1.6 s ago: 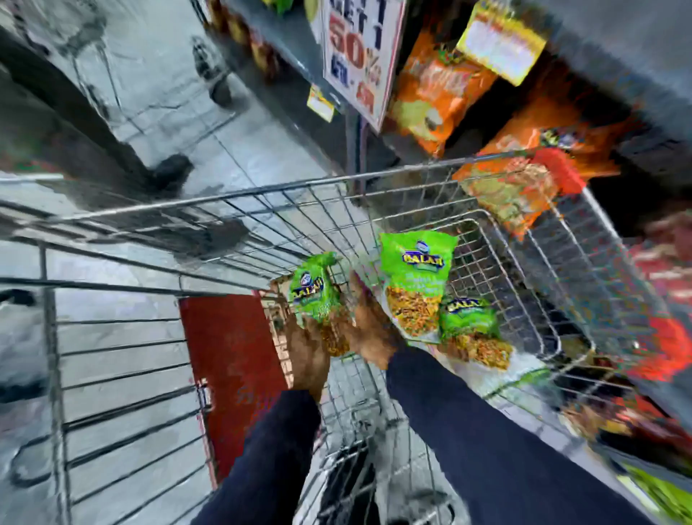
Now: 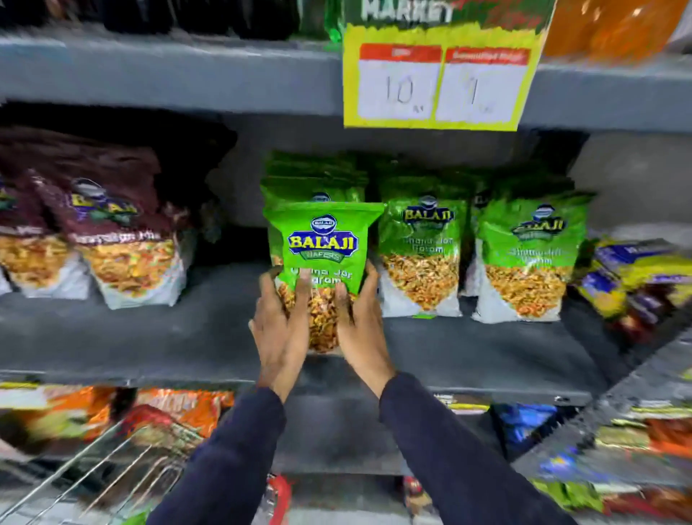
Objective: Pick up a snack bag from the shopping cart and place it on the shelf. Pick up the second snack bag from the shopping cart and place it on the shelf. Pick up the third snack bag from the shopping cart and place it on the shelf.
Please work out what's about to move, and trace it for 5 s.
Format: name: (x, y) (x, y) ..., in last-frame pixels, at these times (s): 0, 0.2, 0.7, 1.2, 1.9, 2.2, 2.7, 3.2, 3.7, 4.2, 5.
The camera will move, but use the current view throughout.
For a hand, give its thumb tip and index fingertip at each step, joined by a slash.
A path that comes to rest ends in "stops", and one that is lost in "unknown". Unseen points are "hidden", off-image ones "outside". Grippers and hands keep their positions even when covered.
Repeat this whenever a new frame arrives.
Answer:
green Balaji snack bag: outside outside outside outside (92, 442) (336, 262) (410, 276) (377, 274) stops
green Balaji snack bag: outside outside outside outside outside outside outside outside outside outside (506, 275)
left hand: (298, 278)/(278, 281) (303, 280)/(283, 288) outside outside (50, 474)/(36, 471) (312, 277)/(309, 275) (422, 279)/(394, 272) (314, 413)/(296, 379) outside outside (517, 309)/(479, 266)
right hand: (338, 285)/(355, 261) (333, 288)/(357, 264) (127, 442)/(136, 403) outside (103, 447)/(126, 412) (362, 271)/(371, 244) (451, 279)/(468, 258) (349, 355)/(361, 315) outside outside (516, 338)/(544, 283)

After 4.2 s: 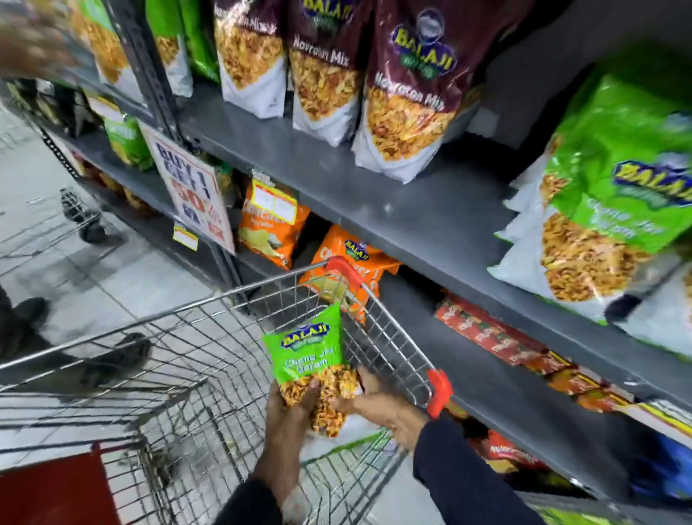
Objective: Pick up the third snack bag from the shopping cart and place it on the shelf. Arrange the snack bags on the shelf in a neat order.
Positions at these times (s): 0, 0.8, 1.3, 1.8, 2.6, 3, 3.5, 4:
green Balaji snack bag: (665, 314) (665, 314) (665, 314) (665, 314) outside outside outside outside
green Balaji snack bag: (315, 373) outside outside outside outside stops
left hand: (322, 383)/(308, 373) outside outside outside outside outside/(659, 289) outside/(680, 283) (661, 278)/(524, 218)
right hand: (333, 404)/(345, 371) outside outside outside outside outside outside (660, 141)/(658, 132)

